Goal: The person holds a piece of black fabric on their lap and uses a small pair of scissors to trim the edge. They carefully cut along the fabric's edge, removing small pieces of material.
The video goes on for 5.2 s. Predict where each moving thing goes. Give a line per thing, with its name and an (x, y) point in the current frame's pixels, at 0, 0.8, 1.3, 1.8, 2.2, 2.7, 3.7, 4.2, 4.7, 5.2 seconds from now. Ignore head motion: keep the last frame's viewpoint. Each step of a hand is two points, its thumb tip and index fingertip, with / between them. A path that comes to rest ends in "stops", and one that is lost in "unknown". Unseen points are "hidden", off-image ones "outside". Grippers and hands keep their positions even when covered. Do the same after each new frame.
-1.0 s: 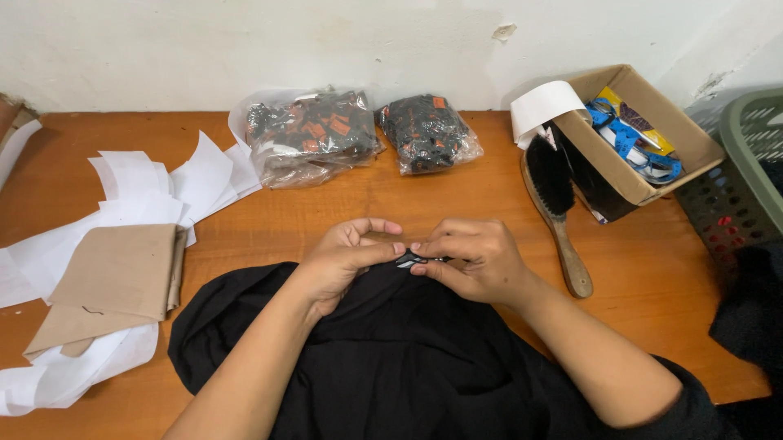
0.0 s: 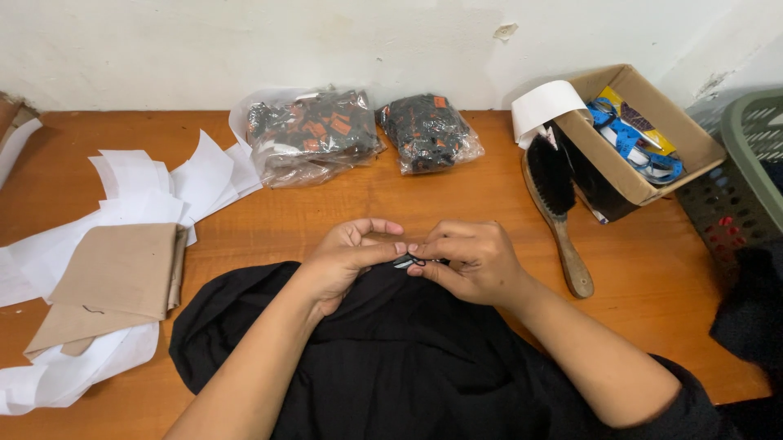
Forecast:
small black thread scissors: (420, 260) (421, 259) (421, 259) (423, 259) (428, 255) (468, 227) (482, 232) (479, 231) stops
curled piece of black thread: hidden hidden hidden hidden hidden (429, 237) (435, 241) (419, 238) (390, 222) (367, 209)
left hand: (405, 249)/(402, 230) (404, 249)/(402, 230) (404, 250)/(402, 230) (403, 250)/(401, 230) (402, 248)/(402, 230) (397, 245)/(399, 224) (394, 254)/(394, 236) (394, 238)/(393, 229) (378, 220)/(379, 208) (359, 201)/(363, 190)
right hand: (411, 260)/(412, 261) (411, 258)/(415, 260) (410, 257)/(416, 263) (413, 255)/(418, 261) (412, 256)/(416, 257) (449, 223)/(431, 212) (441, 231)/(444, 251) (443, 227)/(444, 249) (437, 239)/(433, 241) (440, 229)/(432, 235)

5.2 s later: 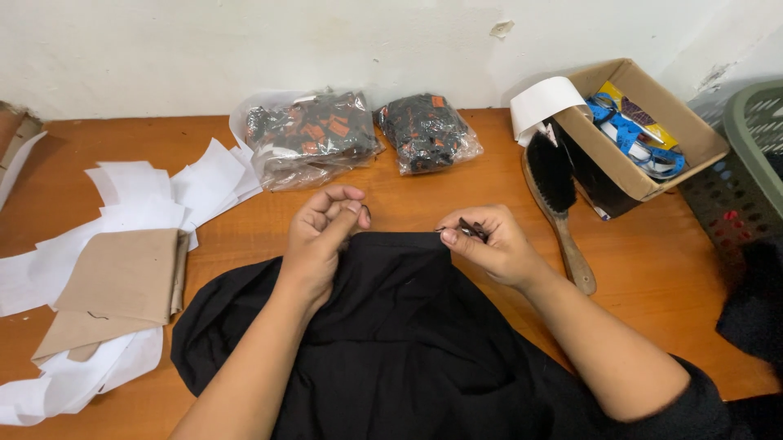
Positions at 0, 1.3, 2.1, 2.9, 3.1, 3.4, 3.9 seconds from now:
black fabric garment: (389, 343) (384, 320) (385, 343) (390, 344) (392, 350) stops
small black thread scissors: (472, 230) (491, 215) (525, 170) (544, 169) (518, 184) (462, 253) (465, 250)
curled piece of black thread: (366, 211) (385, 214) stops
left hand: (357, 204)/(360, 193) (344, 248)/(331, 240) (294, 199)/(331, 213) (332, 215)/(365, 236) (343, 231)/(375, 250) (350, 247)/(381, 266) (369, 251)/(395, 255)
right hand: (438, 230)/(430, 236) (455, 221)/(465, 233) (505, 170)/(507, 150) (521, 166)/(516, 155) (477, 192)/(476, 173) (431, 250)/(424, 220) (448, 259)/(450, 230)

